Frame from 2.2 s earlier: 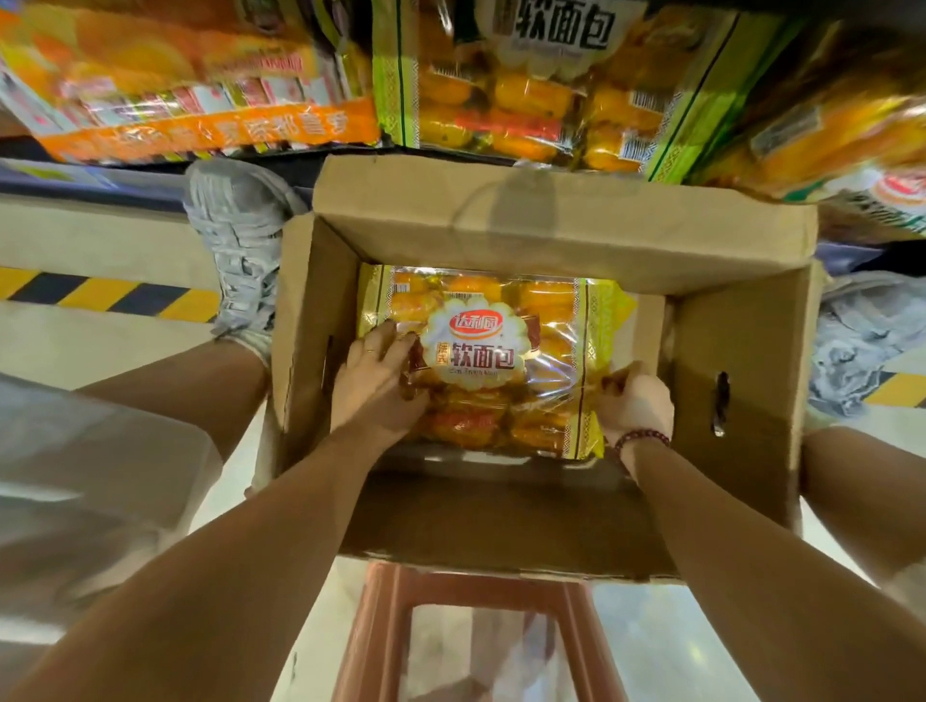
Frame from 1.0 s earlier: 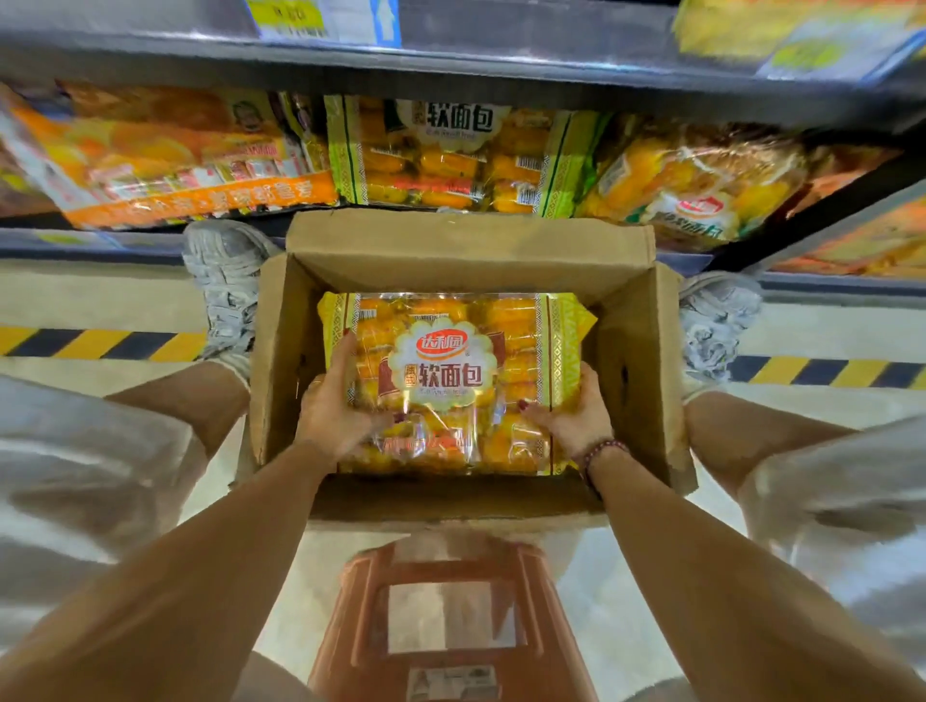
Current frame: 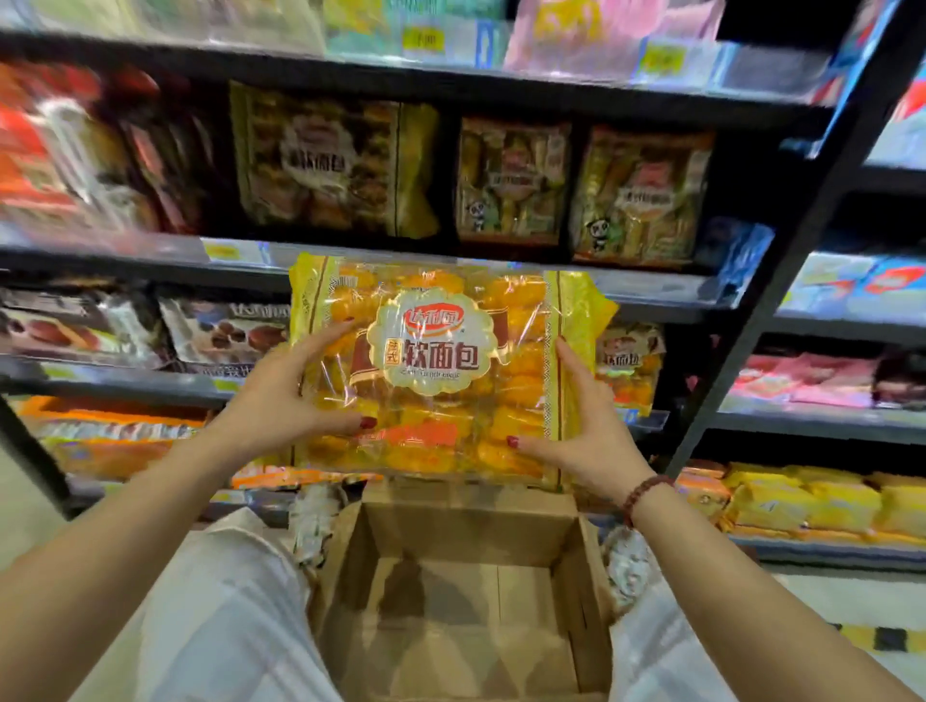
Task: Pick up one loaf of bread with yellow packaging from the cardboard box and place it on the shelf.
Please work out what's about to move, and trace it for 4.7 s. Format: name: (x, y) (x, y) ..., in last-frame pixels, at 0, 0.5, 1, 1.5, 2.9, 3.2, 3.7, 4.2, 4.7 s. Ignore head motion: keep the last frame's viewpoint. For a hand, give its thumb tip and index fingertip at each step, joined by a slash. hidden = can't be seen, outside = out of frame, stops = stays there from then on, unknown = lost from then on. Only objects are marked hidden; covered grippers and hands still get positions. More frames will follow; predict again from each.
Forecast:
large yellow bread package: (441, 371) (360, 267) (327, 212) (327, 192) (336, 187) (324, 185) (307, 185) stops
left hand: (367, 423)/(356, 319) (265, 281)/(257, 189) (243, 198)/(231, 134) (259, 192)/(229, 155) (307, 216)/(298, 135) (309, 214)/(300, 127) (315, 211)/(299, 188) (473, 228)/(479, 168) (476, 224)/(463, 160)
right hand: (510, 439)/(558, 336) (413, 298)/(451, 196) (355, 218)/(398, 143) (365, 196)/(396, 170) (356, 215)/(369, 133) (357, 218)/(381, 132) (402, 219)/(391, 175) (515, 213)/(533, 160) (509, 222)/(521, 169)

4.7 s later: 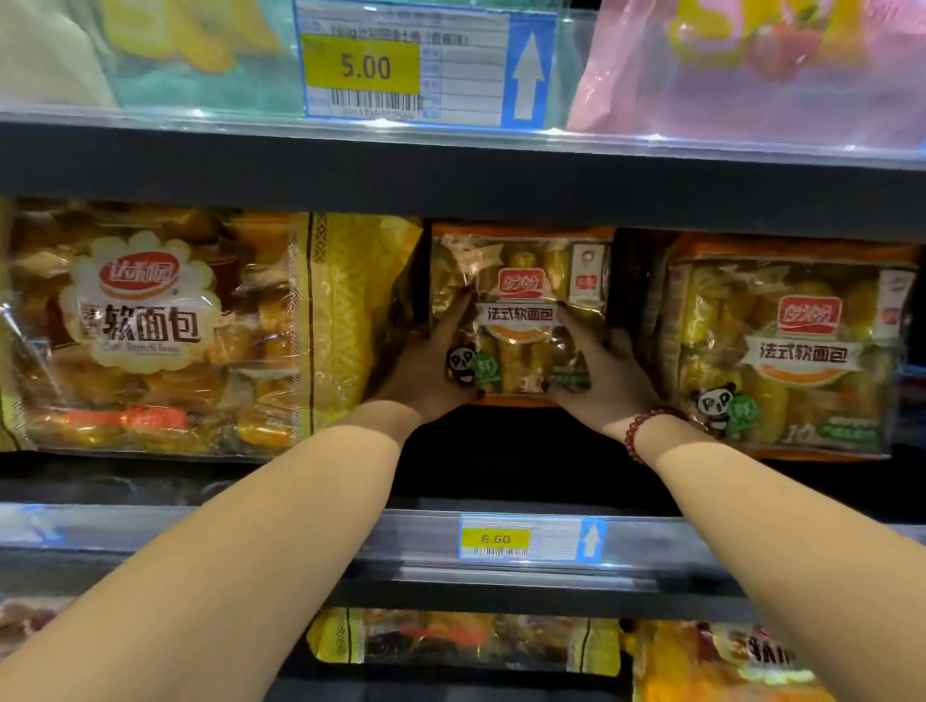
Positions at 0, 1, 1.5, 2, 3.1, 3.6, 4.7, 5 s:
left hand: (490, 387)/(465, 286) (610, 403)/(627, 312) (724, 446)/(747, 328) (705, 432)/(733, 319) (767, 615)/(728, 475) outside (389, 662)/(366, 591) (386, 651)/(364, 587)
right hand: (545, 382)/(562, 299) (726, 400)/(716, 338) (855, 450)/(887, 362) (810, 429)/(856, 317) (901, 656)/(889, 534) outside (521, 648)/(551, 596) (529, 655)/(556, 604)

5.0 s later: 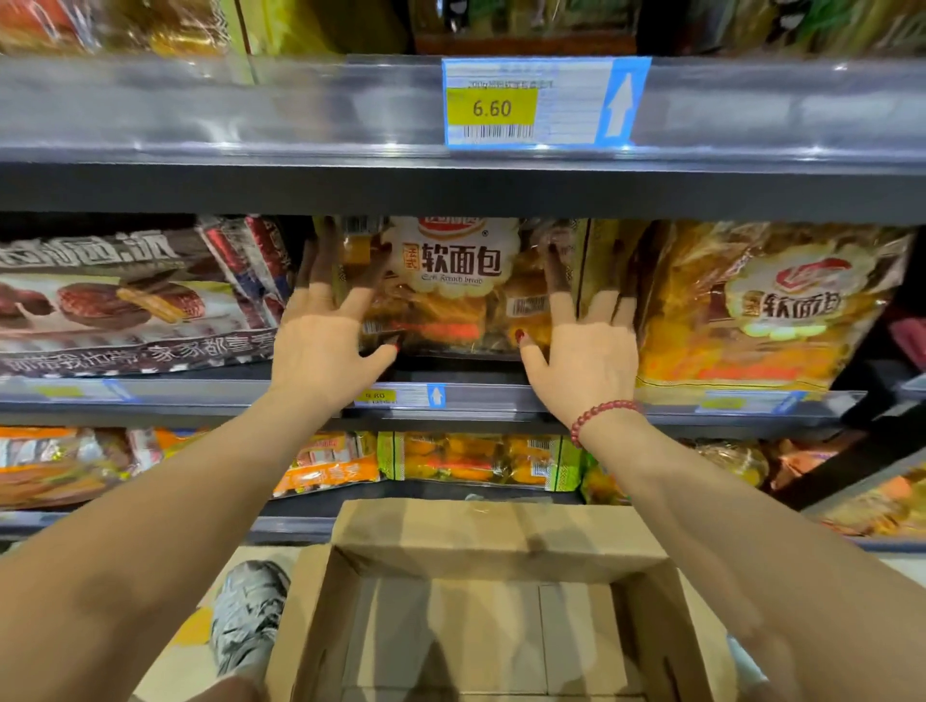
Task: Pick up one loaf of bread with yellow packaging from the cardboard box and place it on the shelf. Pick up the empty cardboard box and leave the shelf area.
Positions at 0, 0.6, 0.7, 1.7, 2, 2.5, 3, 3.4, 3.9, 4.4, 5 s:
open cardboard box: (499, 620) (499, 620) (499, 620) (499, 620) (499, 620) (499, 620) (495, 628) (497, 651) (493, 688) outside outside
left hand: (390, 337)/(362, 287) (451, 317)/(452, 231) (460, 314)/(454, 229) (713, 355)/(701, 277) (714, 349)/(710, 267) (602, 455)/(602, 340) (356, 696)/(318, 582) outside/(308, 625) outside/(274, 620) outside unknown
right hand: (531, 338)/(561, 297) (490, 318)/(492, 240) (497, 314)/(492, 244) (769, 335)/(816, 306) (751, 347)/(802, 314) (755, 480)/(814, 386) (677, 687)/(716, 594) outside/(720, 659) outside/(726, 654) outside/(641, 626) unknown

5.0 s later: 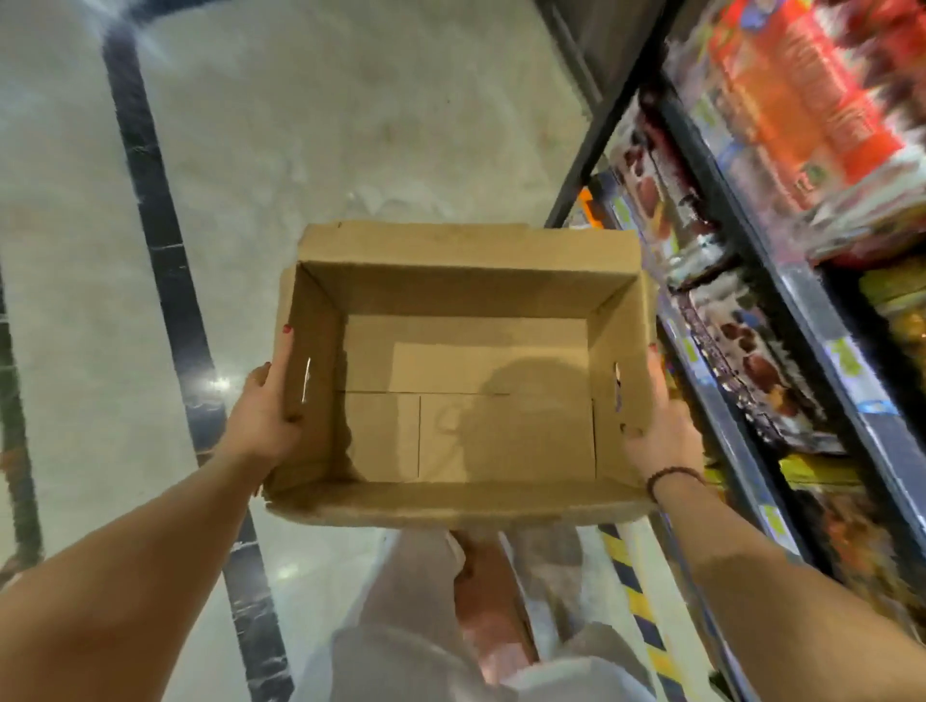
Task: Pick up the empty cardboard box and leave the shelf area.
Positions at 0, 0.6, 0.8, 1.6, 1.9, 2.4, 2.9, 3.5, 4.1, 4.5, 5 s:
open cardboard box: (463, 379) (380, 242) (360, 204) (316, 30) outside outside outside outside outside outside outside
left hand: (294, 415)/(280, 325) (176, 221)/(114, 120) (159, 133)/(86, 22) outside outside outside outside outside outside outside outside
right hand: (634, 425)/(661, 343) (492, 116)/(480, 15) (464, 14)/outside outside outside outside outside outside outside outside outside

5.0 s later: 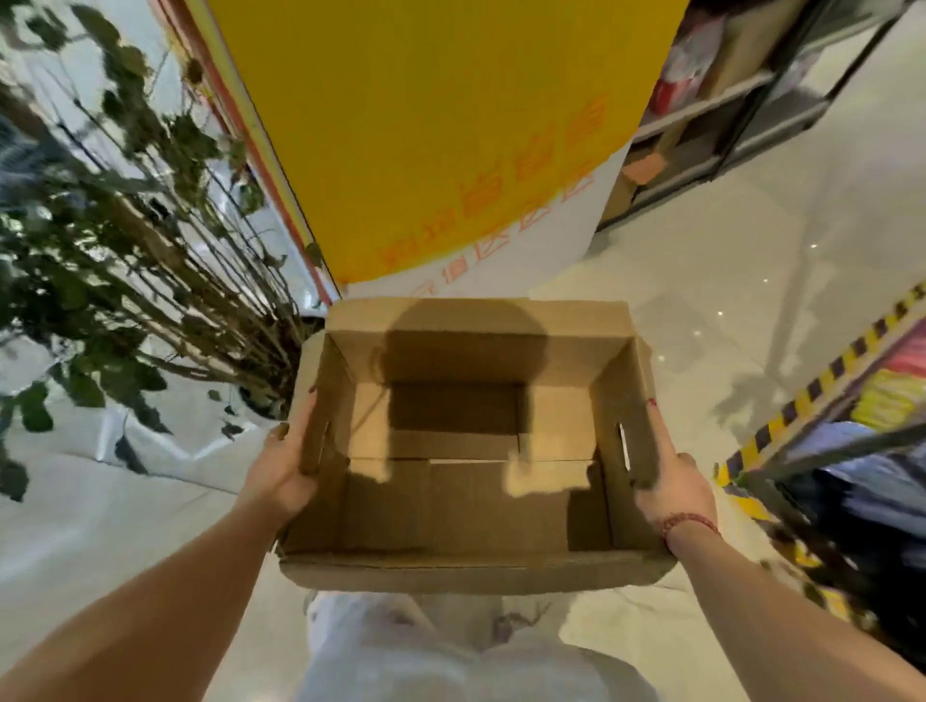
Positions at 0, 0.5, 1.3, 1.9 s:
open cardboard box: (475, 449) (457, 416) (473, 501) (466, 500)
left hand: (317, 470)/(308, 382) (335, 355)/(375, 307) (405, 444)/(438, 415) (401, 452)/(434, 422)
right hand: (642, 488)/(653, 401) (557, 553)/(615, 498) (501, 602)/(543, 585) (484, 596)/(528, 580)

